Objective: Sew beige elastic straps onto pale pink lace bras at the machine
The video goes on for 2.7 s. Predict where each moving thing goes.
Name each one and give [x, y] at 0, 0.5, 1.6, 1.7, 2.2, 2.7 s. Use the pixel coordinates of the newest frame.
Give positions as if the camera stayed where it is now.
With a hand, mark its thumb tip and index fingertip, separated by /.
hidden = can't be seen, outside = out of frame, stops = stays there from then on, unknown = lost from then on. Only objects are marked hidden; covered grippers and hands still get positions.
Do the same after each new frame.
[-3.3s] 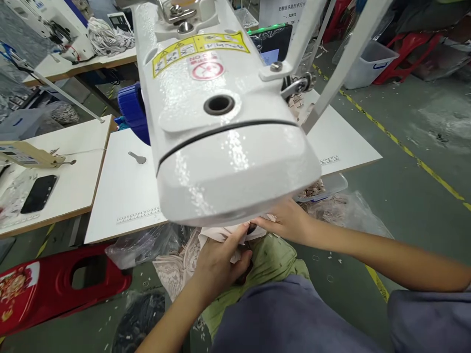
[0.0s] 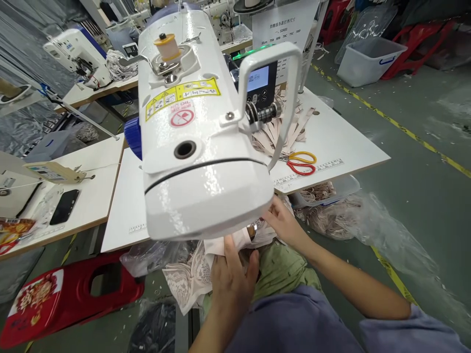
pale pink lace bra: [230, 242] [252, 263] [239, 250] [254, 252] [229, 251] [226, 254]
red and yellow scissors: [299, 163] [299, 163] [299, 163] [299, 163] [299, 205] [250, 292]
left hand: [253, 252]/[229, 231] [264, 290]/[267, 284] [244, 255]/[244, 274] [244, 253]/[242, 271] [232, 255]/[239, 264] [236, 254]/[242, 268]

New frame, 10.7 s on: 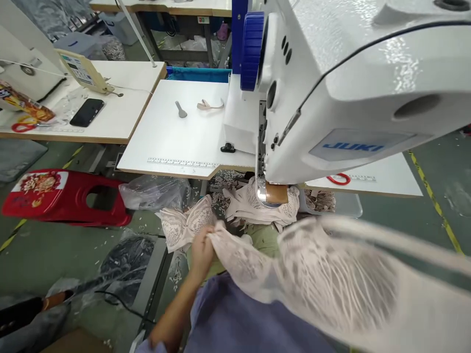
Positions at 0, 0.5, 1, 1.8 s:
pale pink lace bra: [309, 273] [182, 225] [186, 228] [215, 220]
pale pink lace bra: [254, 205] [254, 205] [246, 202] [302, 245]
left hand: [209, 238]/[217, 236] [209, 211]/[210, 205] [187, 235]/[183, 250] [292, 224]/[288, 229]

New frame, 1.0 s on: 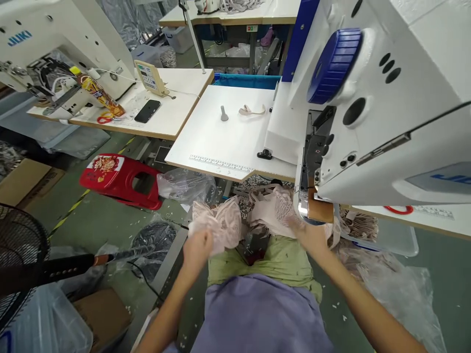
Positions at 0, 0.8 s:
pale pink lace bra: [216, 226] [250, 224]
pale pink lace bra: [278, 212] [344, 273]
left hand: [215, 232]/[211, 246] [333, 246]/[326, 250]
right hand: [275, 231]/[274, 215] [383, 162]/[376, 164]

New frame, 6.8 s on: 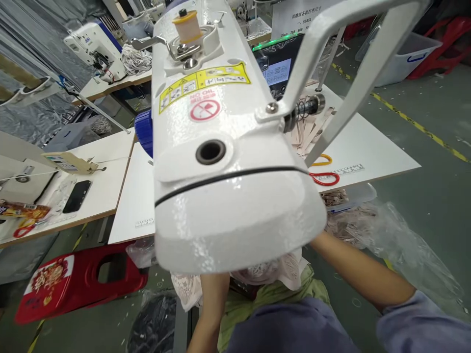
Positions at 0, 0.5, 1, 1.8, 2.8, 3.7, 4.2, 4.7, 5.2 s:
pale pink lace bra: [265, 273] [265, 269] [265, 265] [279, 263] [274, 288] [268, 302] [272, 305] [277, 291] [276, 287]
beige elastic strap: hidden hidden hidden [356, 218] [266, 258] [259, 277] [260, 272] [272, 262] [271, 260]

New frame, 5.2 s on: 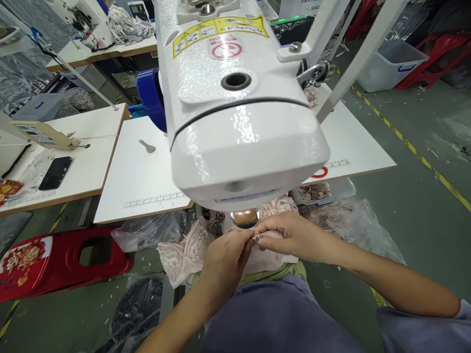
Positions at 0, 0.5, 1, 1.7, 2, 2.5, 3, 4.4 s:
pale pink lace bra: [265, 258] [266, 243] [259, 242] [280, 234] [285, 237] [283, 239] [269, 232] [244, 264]
beige elastic strap: [262, 235] [249, 220] hidden hidden hidden hidden hidden [234, 235]
left hand: [250, 239]/[256, 236] [240, 227]/[243, 222] [231, 225]/[239, 218] [239, 223]/[246, 216] [239, 220]/[246, 214] [235, 224]/[242, 216] [229, 223]/[227, 227] [230, 240]/[236, 244]
right hand: [259, 242]/[256, 246] [254, 215]/[268, 223] [255, 217]/[247, 215] unknown

